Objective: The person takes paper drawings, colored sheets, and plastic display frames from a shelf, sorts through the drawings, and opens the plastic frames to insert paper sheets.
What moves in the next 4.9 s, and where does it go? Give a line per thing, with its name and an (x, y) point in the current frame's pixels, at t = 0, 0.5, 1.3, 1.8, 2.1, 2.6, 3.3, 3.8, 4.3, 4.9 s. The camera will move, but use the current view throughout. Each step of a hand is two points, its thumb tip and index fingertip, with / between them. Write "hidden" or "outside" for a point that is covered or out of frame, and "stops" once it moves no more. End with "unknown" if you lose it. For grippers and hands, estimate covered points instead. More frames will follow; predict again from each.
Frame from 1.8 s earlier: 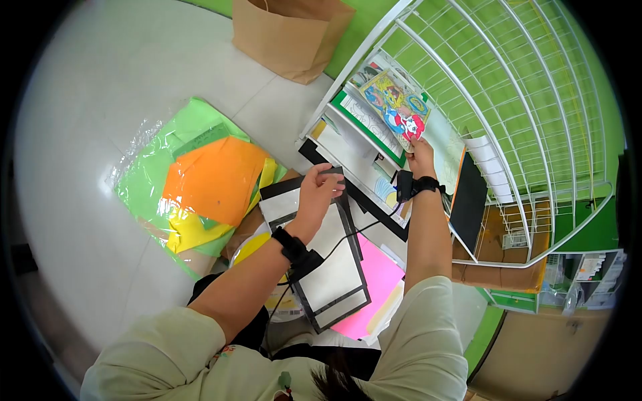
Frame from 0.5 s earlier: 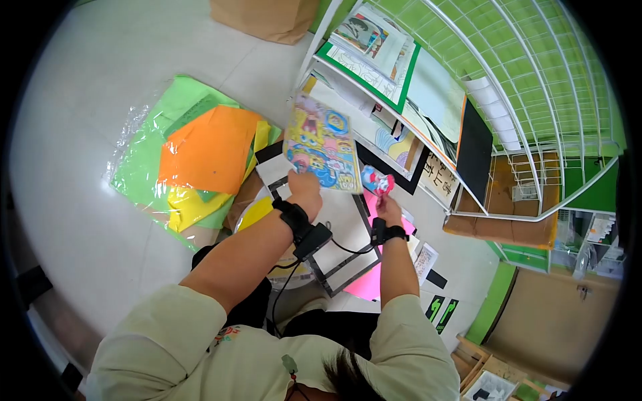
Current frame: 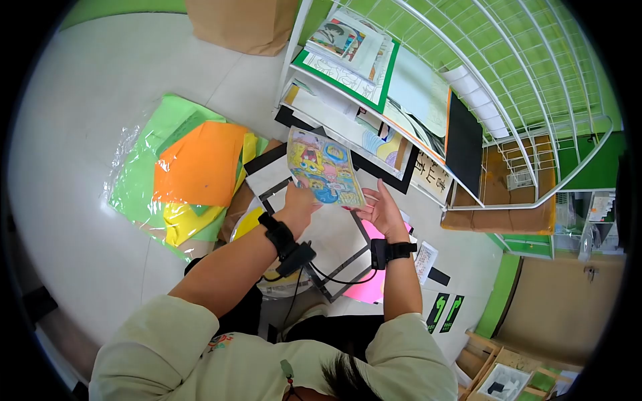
SpongeBob drawing: (323, 168) (351, 164) (304, 123) (290, 113) (292, 114) (315, 123) (348, 104) (369, 93) (373, 99) (376, 112)
stack of drawings with anime portrait: (348, 44) (348, 44) (348, 44) (346, 38) (343, 37) (365, 39) (334, 117) (328, 121) (327, 116) (331, 125)
left hand: (311, 182)/(314, 179) (328, 204)/(324, 186) (281, 167)/(282, 155) (270, 158)/(268, 146) (270, 159)/(271, 148) (286, 170)/(283, 156) (322, 168)/(321, 150) (316, 153)/(316, 146) stops
right hand: (374, 185)/(360, 192) (385, 214)/(384, 202) (366, 56)/(374, 63) (341, 61)/(355, 63) (355, 58)/(359, 57) (380, 71)/(381, 68) (363, 161)/(369, 151) (354, 168)/(361, 158) (332, 165)/(343, 152) (344, 168)/(342, 161)

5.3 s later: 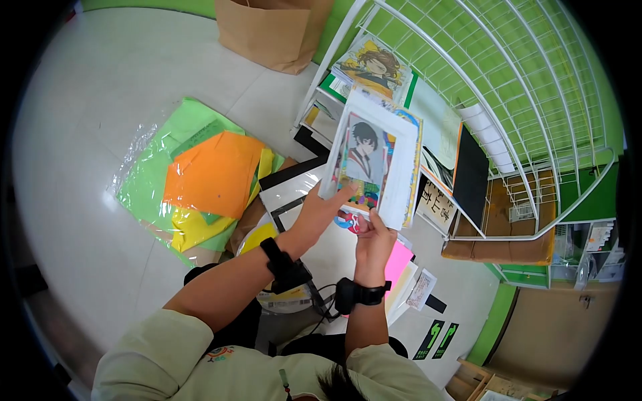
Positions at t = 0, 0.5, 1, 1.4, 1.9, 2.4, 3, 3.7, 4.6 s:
SpongeBob drawing: (414, 150) (416, 99) hidden hidden hidden hidden hidden hidden hidden
red-haired mermaid cutout: (351, 221) (351, 221) (351, 221) (351, 221) (355, 221) (361, 213) (366, 178) (392, 89) hidden
stack of drawings with anime portrait: (369, 158) (384, 85) (370, 63) (368, 69) stops
left hand: (353, 187)/(349, 179) (332, 169)/(318, 160) (319, 158)/(308, 152) (327, 164)/(319, 158) (333, 176)/(326, 168) (335, 199)/(329, 187) (341, 187)/(340, 184) (332, 170)/(323, 163) (323, 184)/(317, 175)
right hand: (374, 210)/(383, 200) (387, 111)/(388, 108) (375, 78)/(370, 77) (383, 116)/(379, 119) (369, 227)/(377, 225) (369, 214)/(372, 212) (350, 187)/(346, 185) (391, 96)/(389, 102) (362, 254)/(371, 246)

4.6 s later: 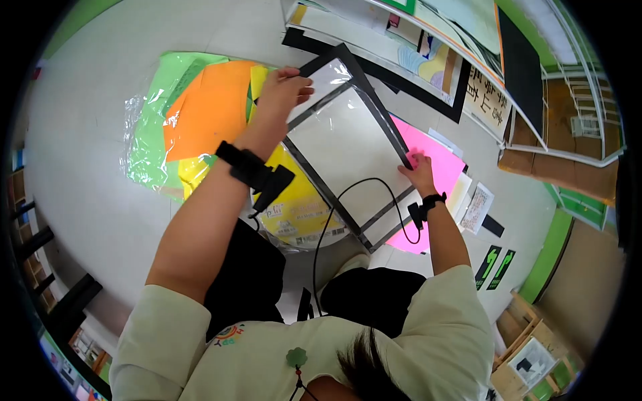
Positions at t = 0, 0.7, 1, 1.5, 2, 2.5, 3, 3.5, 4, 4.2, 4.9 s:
black-bordered plastic display frame: (346, 155) (354, 158) (356, 152) (383, 137) (428, 60) (393, 116) (399, 123) (429, 145) (436, 142) (440, 142) (415, 117)
left hand: (307, 80)/(300, 72) (299, 107)/(295, 101) (302, 104)/(290, 94) (373, 94)/(354, 43) outside (330, 92)/(319, 86) (333, 85)/(328, 77) (388, 127)/(405, 114) (383, 120)/(405, 105) (384, 114)/(402, 101) (330, 53)/(337, 46)
right hand: (401, 167)/(412, 156) (407, 153)/(411, 151) (410, 147)/(412, 146) (412, 154)/(417, 146) (450, 142)/(450, 136) (450, 138)/(460, 120) (470, 151)/(504, 128) (448, 159)/(471, 152) (469, 171)/(476, 167) (449, 186)/(465, 182) (504, 137)/(505, 133)

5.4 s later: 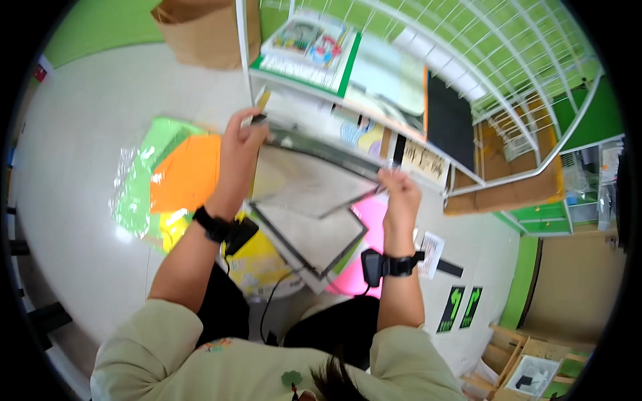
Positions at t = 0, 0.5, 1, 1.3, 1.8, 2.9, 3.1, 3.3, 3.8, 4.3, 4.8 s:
black-bordered plastic display frame: (316, 170) (376, 163) (379, 173) (344, 164) (348, 178) (308, 186) (313, 205) (307, 219) (310, 211) (413, 237) (437, 267)
left hand: (266, 129)/(262, 113) (263, 117)/(259, 104) (260, 136)/(265, 132) (285, 152)/(296, 141) (292, 166)/(306, 158) (255, 142)/(257, 135) (272, 153)/(276, 139) (270, 157)/(273, 148) (252, 153)/(251, 146) (321, 191)/(322, 177) (366, 261)/(373, 251)
right hand: (384, 174)/(387, 171) (410, 168)/(414, 167) (387, 171)/(386, 166) (387, 172)/(384, 167) (389, 171)/(395, 160) (382, 179)/(385, 177) (396, 171)/(399, 170) (396, 167)/(394, 165) (340, 198)/(338, 185) (384, 249)/(386, 235) (435, 311)/(442, 303)

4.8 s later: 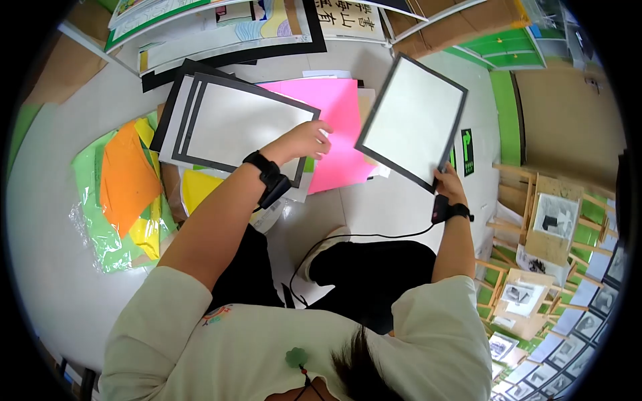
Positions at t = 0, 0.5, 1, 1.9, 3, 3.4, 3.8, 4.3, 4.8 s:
black-bordered plastic display frame: (412, 120) (406, 152) (402, 147) (399, 171) stops
black-bordered plastic display frame: (246, 125) (246, 125) (247, 133) (245, 134) (286, 94) (294, 97) (289, 111) (289, 93) (274, 96)
left hand: (326, 147)/(330, 132) (265, 152)/(256, 135) (237, 165)/(229, 154) (217, 159)/(209, 155) (217, 103)/(224, 104) (192, 89)/(205, 111) (233, 65)/(233, 67) (220, 71)/(231, 72) (226, 75)/(237, 76)
right hand: (433, 169)/(437, 158) (424, 186)/(426, 181) (406, 167)/(409, 167) (303, 132)/(304, 105) (401, 102)/(395, 81) (393, 91)/(392, 101) (376, 93)/(374, 100) (372, 80)/(389, 74) (319, 110)/(329, 89)

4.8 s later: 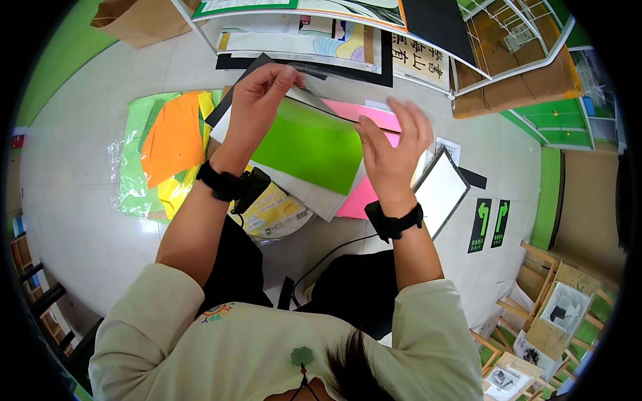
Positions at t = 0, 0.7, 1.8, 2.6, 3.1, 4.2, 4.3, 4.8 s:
black-bordered plastic display frame: (331, 110) (347, 109) (343, 114) (351, 116) (342, 150) (403, 127) (390, 123) (410, 134)
left hand: (291, 73)/(301, 77) (290, 88)/(290, 76) (283, 73)/(276, 59) (291, 80)/(293, 72) (332, 130)/(338, 120) (335, 128)/(345, 116) (348, 141)/(361, 132) (378, 172)/(395, 143)
right hand: (364, 130)/(377, 112) (424, 123)/(427, 116) (427, 129)/(424, 124) (412, 112)/(436, 99) (344, 139)/(354, 135) (455, 127)/(447, 129) (454, 133)/(440, 133) (441, 158)/(440, 152)

